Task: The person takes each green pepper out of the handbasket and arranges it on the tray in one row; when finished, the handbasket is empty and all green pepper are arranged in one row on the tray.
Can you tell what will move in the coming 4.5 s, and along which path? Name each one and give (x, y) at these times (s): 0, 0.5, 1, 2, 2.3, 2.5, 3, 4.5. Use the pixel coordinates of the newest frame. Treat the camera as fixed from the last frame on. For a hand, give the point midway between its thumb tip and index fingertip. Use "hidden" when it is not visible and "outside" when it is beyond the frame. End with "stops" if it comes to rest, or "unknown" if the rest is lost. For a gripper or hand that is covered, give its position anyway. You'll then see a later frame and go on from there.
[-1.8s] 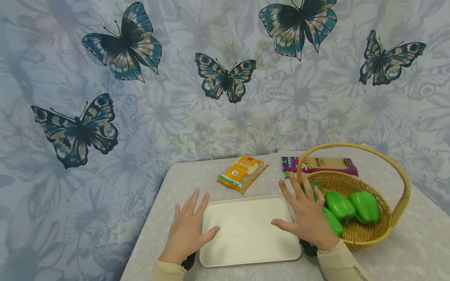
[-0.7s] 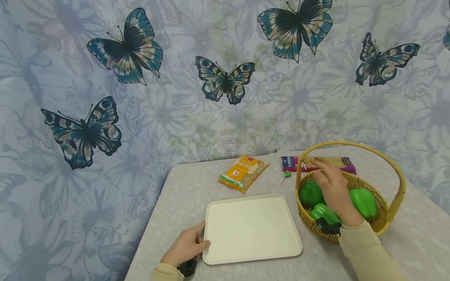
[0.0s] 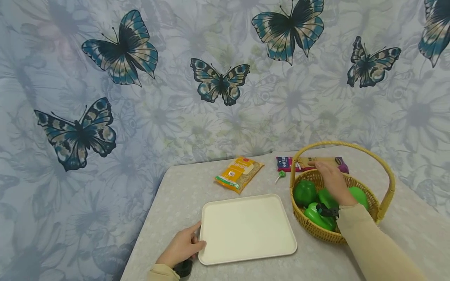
right hand: (307, 163) (296, 175) (293, 185) (295, 181) (293, 185) (294, 185) (295, 185) (295, 181)

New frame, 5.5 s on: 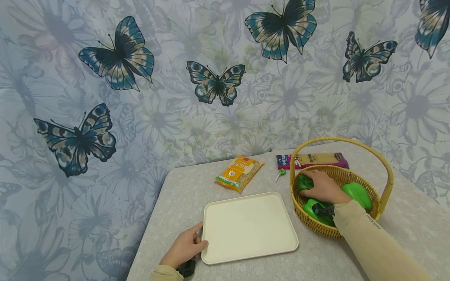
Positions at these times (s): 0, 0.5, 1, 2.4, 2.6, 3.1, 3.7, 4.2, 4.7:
dark green bell pepper: (304, 186) (305, 183) (307, 181) (292, 188) (274, 196) (231, 208) (212, 205) (211, 207) (210, 210)
right hand: (294, 182) (294, 179) (294, 176) (278, 182) (260, 192) (217, 204) (199, 203) (198, 204) (196, 209)

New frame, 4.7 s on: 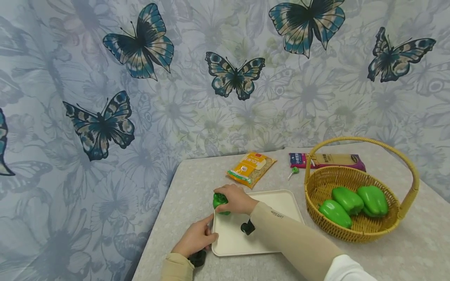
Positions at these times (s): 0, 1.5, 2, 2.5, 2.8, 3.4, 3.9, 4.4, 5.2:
right hand: (209, 200) (223, 188) (270, 177) (311, 172) (324, 171) (321, 181) (324, 187) (323, 183) (320, 185)

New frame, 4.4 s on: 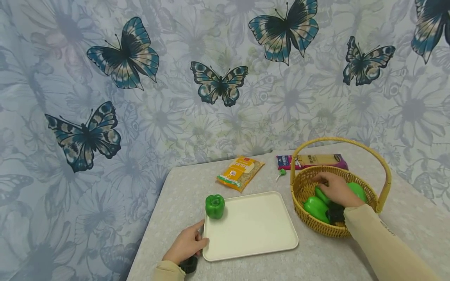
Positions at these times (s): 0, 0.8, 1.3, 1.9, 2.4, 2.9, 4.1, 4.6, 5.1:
green bell pepper: (326, 194) (324, 192) (321, 192) (319, 191) (317, 189) (318, 189) (317, 186) (317, 186) (315, 183)

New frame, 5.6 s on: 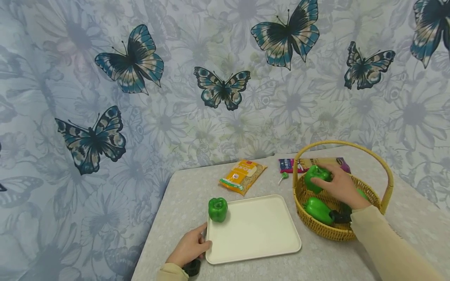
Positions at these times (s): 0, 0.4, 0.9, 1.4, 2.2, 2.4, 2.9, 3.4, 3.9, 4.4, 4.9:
green bell pepper: (316, 179) (314, 179) (287, 194) (247, 207) (238, 206) stops
right hand: (308, 172) (304, 172) (277, 190) (236, 202) (228, 201) (228, 201) (225, 198) (227, 199) (256, 189) (297, 175) (301, 190)

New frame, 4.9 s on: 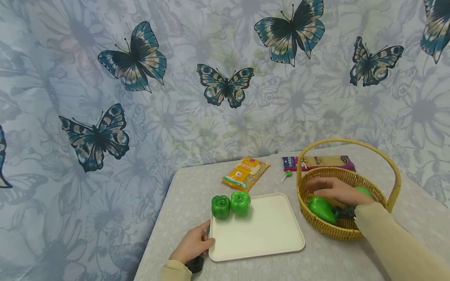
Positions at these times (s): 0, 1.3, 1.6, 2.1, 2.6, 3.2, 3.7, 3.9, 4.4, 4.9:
green bell pepper: (323, 210) (319, 206) (318, 202) (316, 196) (315, 190) stops

